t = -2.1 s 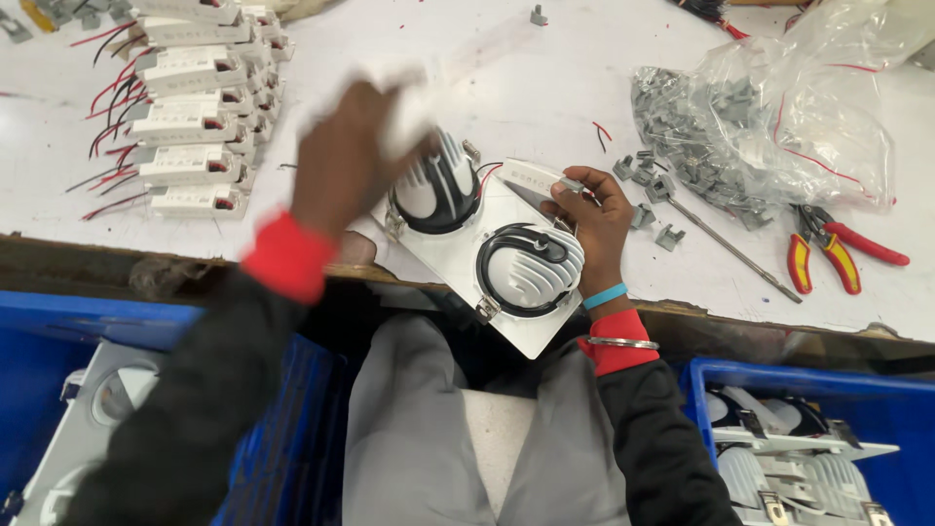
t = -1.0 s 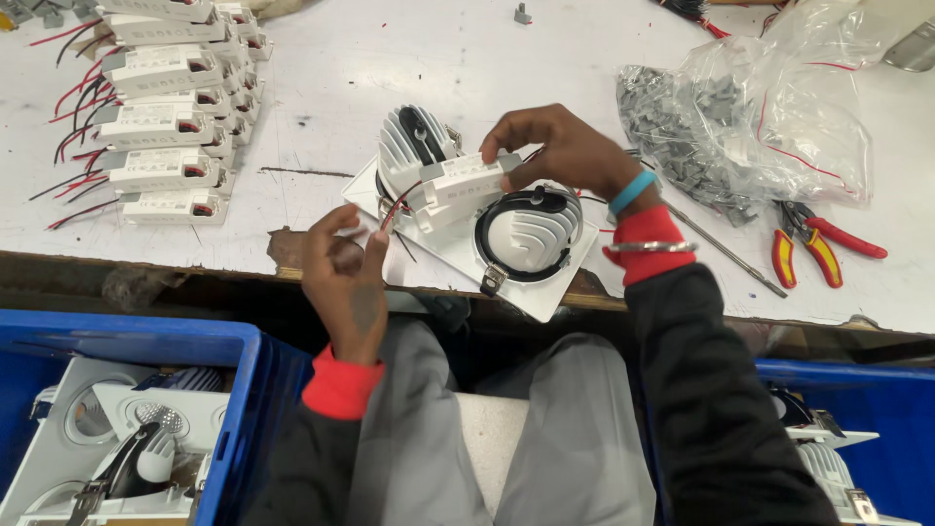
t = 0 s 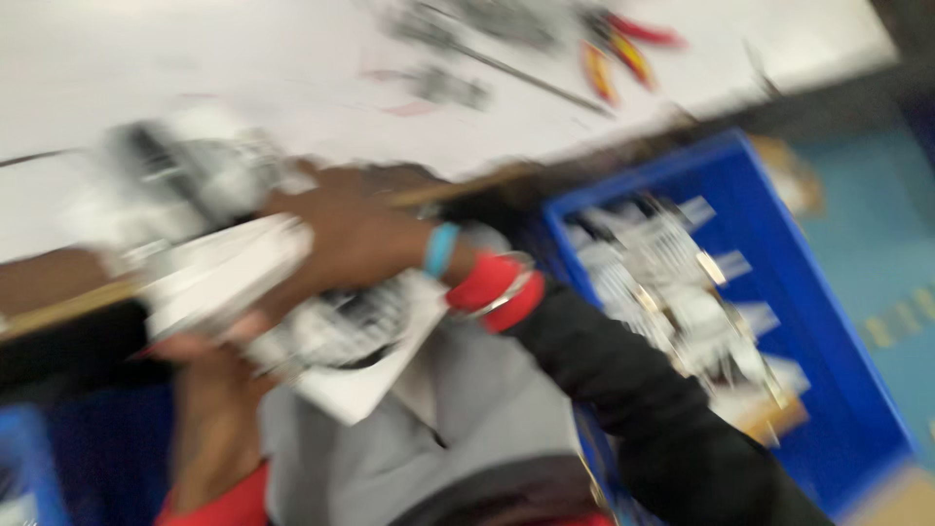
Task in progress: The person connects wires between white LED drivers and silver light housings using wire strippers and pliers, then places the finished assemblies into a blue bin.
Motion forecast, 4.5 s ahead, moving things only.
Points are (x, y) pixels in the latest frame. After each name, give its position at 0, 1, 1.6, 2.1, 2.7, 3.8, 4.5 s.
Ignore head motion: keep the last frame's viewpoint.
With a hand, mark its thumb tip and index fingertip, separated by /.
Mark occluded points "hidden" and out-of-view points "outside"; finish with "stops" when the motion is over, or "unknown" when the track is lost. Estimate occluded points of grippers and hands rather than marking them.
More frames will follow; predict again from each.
white twin-spotlight housing: (270, 263) (773, 454) (790, 498) (755, 463) (744, 442) (749, 463) (782, 485)
white LED driver with red and black wires: (219, 263) (734, 450) (786, 470) (724, 436) hidden hidden hidden
white LED driver with red and black wires: (231, 281) (742, 479) (771, 482) (727, 436) hidden hidden hidden
left hand: (226, 325)/(285, 312) (801, 471)/(724, 405) (623, 349)/(624, 331) (521, 339)/(521, 329) (486, 340)/(480, 334) (564, 328)/(559, 323) (550, 325)/(549, 322)
right hand: (269, 335)/(274, 237) (706, 425)/(691, 396) (814, 510)/(814, 498) (746, 453)/(769, 465) (743, 439)/(751, 444) (737, 470)/(741, 458) (770, 471)/(776, 461)

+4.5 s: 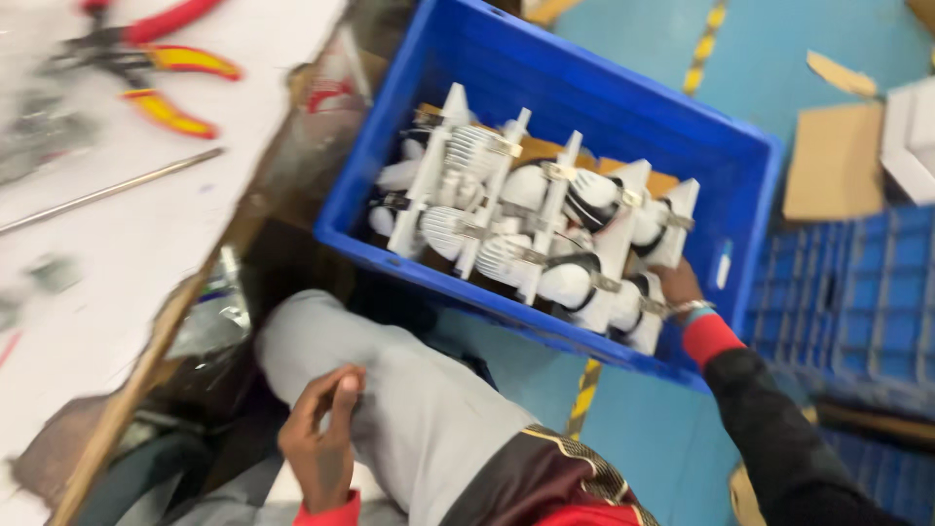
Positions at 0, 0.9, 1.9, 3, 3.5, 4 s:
left hand: (350, 383)/(350, 375) outside outside outside outside outside
right hand: (640, 260)/(640, 246) (253, 313)/(251, 304) outside outside outside outside

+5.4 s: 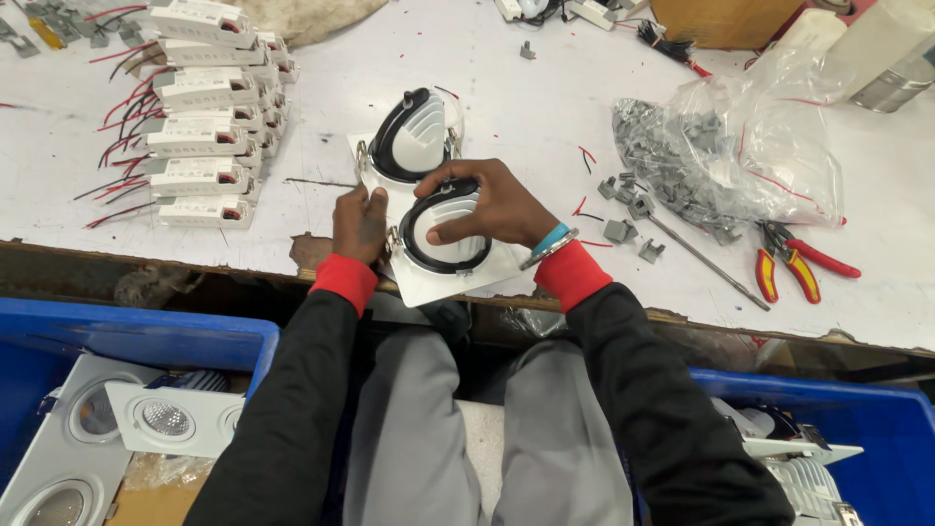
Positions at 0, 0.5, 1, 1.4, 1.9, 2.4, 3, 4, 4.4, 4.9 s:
white twin-spotlight housing: (432, 202) (395, 190) (395, 182) stops
red-handled cutting pliers: (811, 253) (811, 253) (811, 253) (811, 253) (811, 253) (818, 230) (734, 205) (513, 259) (513, 261) (553, 229)
left hand: (383, 189)/(383, 193) (343, 160)/(334, 166) (515, 240)/(522, 221) (522, 239)/(518, 233) (510, 228)/(511, 221) (515, 233)/(516, 230) (510, 230)/(509, 223) (498, 239)/(501, 235) stops
right hand: (433, 242)/(423, 195) (502, 256)/(506, 252) (526, 236)/(521, 230) (538, 223)/(536, 229) (796, 255)/(820, 242) (795, 253)/(825, 199) (771, 281)/(764, 247) (531, 312)/(528, 282) (535, 311)/(530, 302) (560, 284)/(571, 247)

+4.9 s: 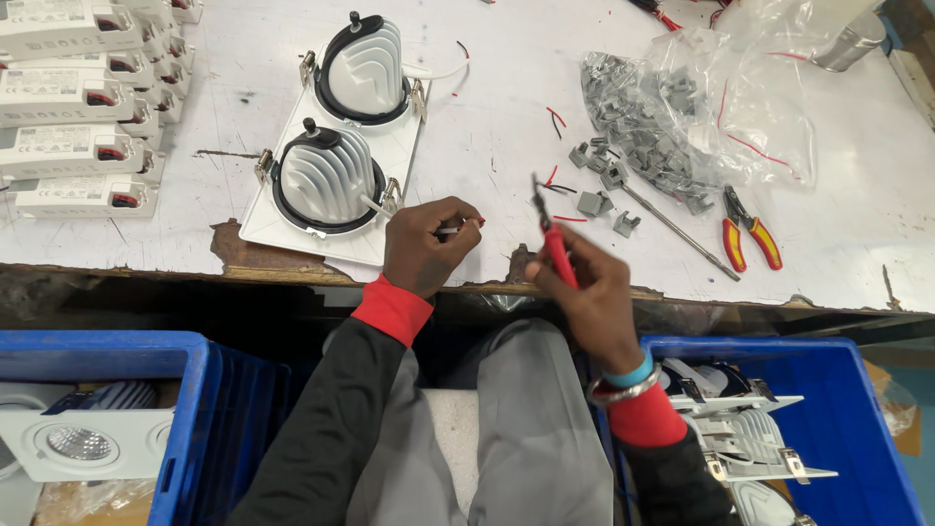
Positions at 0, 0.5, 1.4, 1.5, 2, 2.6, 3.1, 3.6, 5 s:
white twin-spotlight housing: (342, 149) (299, 132) stops
red-handled cutting pliers: (554, 241) (595, 173) (518, 196) (517, 195) (511, 193) (524, 190) (522, 187) (724, 217) (814, 238)
left hand: (472, 225)/(474, 221) (397, 194)/(385, 193) (467, 153)/(462, 146) (465, 155)/(461, 147) (468, 161)/(467, 155) (467, 161)/(466, 155) (458, 162)/(456, 155) (479, 188)/(482, 174) (475, 182)/(472, 173)
right hand: (535, 274)/(545, 232) (544, 208)/(552, 160) (497, 233)/(521, 164) (496, 232)/(521, 163) (496, 231)/(511, 169) (508, 219)/(524, 174) (498, 221)/(535, 160) (664, 232)/(745, 203) (644, 220)/(657, 209)

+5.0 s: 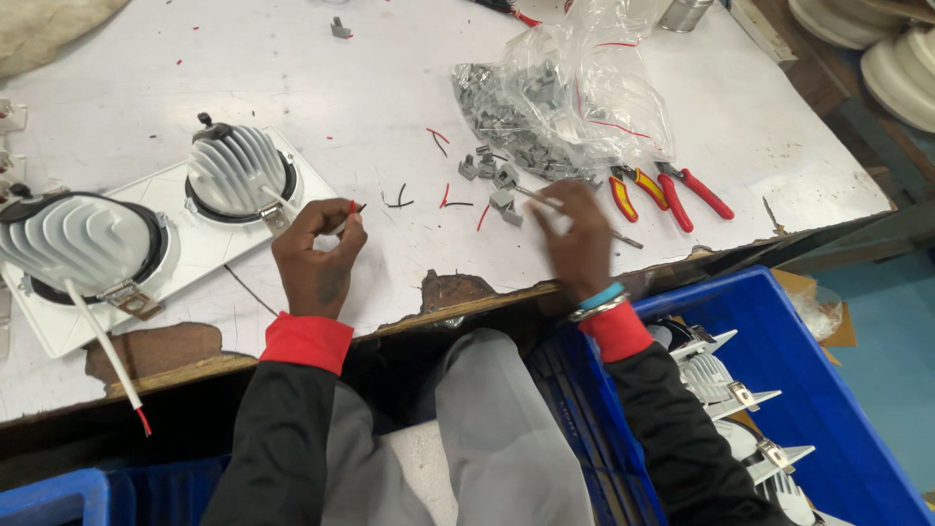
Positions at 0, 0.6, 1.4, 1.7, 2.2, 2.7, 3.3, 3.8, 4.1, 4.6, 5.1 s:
red and yellow wire strippers: (631, 187) (622, 189) (432, 225) (383, 217) (389, 215) (391, 219) (393, 224) (394, 223) (392, 223) (395, 226) (408, 230)
left hand: (356, 217)/(351, 209) (343, 204)/(340, 197) (327, 198)/(326, 196) (324, 198)/(322, 193) (334, 201)/(331, 199) (337, 203)/(336, 200) (342, 205)/(341, 204) (339, 205)/(340, 204) (338, 207)/(340, 204) (342, 208)/(341, 207) (359, 218)/(328, 238)
right hand: (535, 210)/(544, 196) (604, 184)/(628, 194) (433, 248)/(435, 230) (378, 240)/(396, 232) (384, 235)/(408, 239) (386, 238)/(409, 238) (390, 238)/(409, 242) (390, 238)/(418, 245) (391, 238)/(419, 245) (392, 242)/(410, 243) (400, 231)/(414, 236)

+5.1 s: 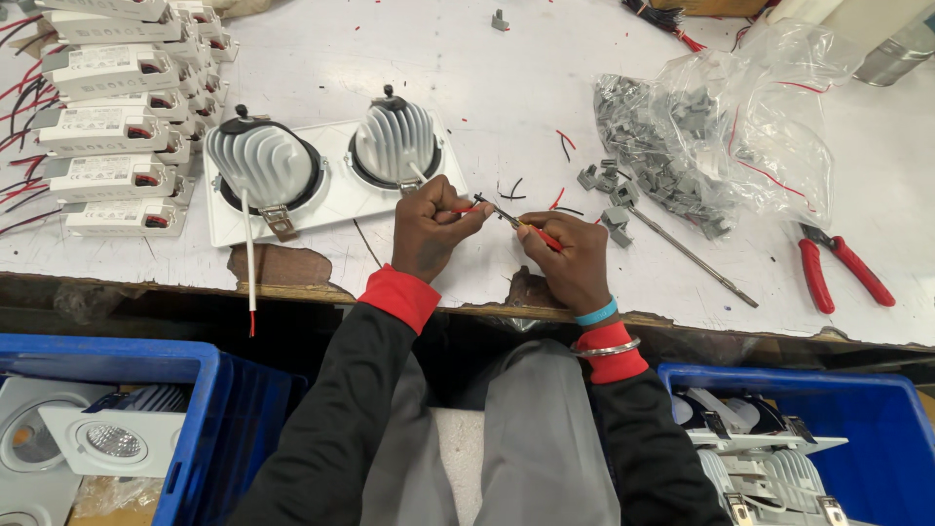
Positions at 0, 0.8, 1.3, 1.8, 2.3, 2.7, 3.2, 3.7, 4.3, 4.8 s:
red and yellow wire strippers: (529, 229) (533, 220) (526, 222) (526, 227) (527, 230) (524, 231) (530, 235) (549, 211) (526, 211) (546, 202)
left hand: (488, 208)/(456, 219) (468, 192)/(467, 191) (482, 202)/(480, 195) (480, 202)/(478, 200) (478, 205)/(476, 202) (479, 204)/(476, 203) (496, 219)/(472, 219) (497, 213)/(448, 231) (476, 211)/(473, 203) (475, 228)/(475, 220)
right hand: (521, 229)/(531, 237) (522, 231)/(538, 240) (515, 235)/(536, 245) (515, 237)/(531, 245) (516, 238)/(532, 248) (515, 242)/(528, 248) (521, 237)/(533, 248) (541, 211)/(550, 215) (516, 213)/(534, 198) (495, 222)/(501, 219)

